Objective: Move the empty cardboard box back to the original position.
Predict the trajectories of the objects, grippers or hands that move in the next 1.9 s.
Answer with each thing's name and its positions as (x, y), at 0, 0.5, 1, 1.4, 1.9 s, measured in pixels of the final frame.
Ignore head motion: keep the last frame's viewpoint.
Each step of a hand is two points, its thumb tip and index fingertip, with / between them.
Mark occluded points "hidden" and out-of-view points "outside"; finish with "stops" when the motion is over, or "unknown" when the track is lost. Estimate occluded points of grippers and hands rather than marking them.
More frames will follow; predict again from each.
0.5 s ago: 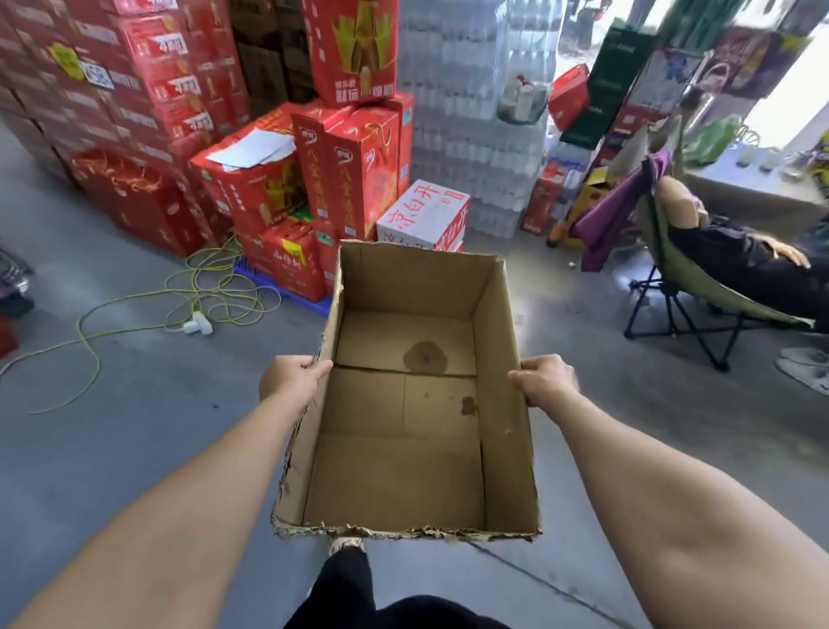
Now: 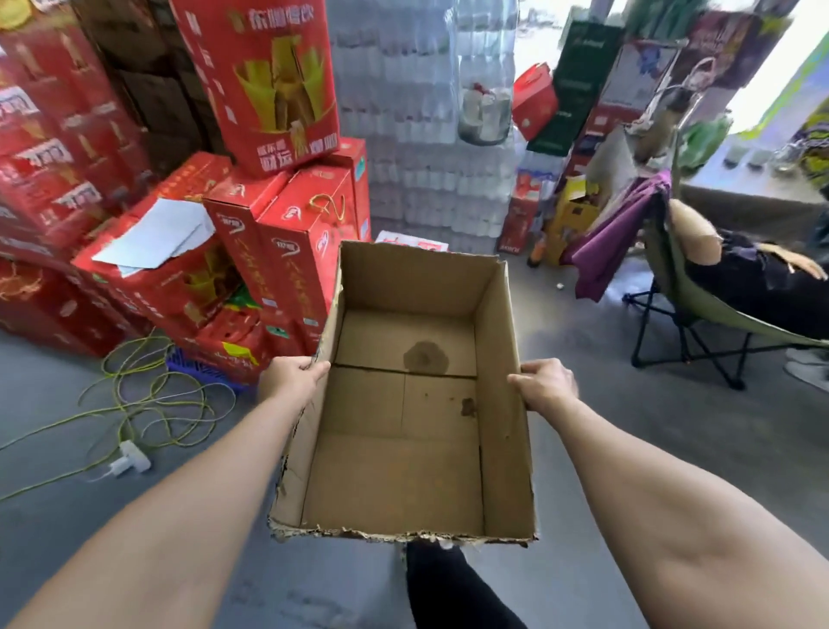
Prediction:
empty open cardboard box: (407, 389) (403, 257) (403, 242) stops
left hand: (329, 359)/(317, 364) (352, 237)/(346, 240) (360, 222)/(356, 228) (360, 228)/(355, 231) (365, 234)/(352, 237)
right hand: (508, 375)/(514, 372) (473, 253)/(483, 255) (461, 242)/(471, 246) (457, 247)/(468, 252) (450, 245)/(465, 247)

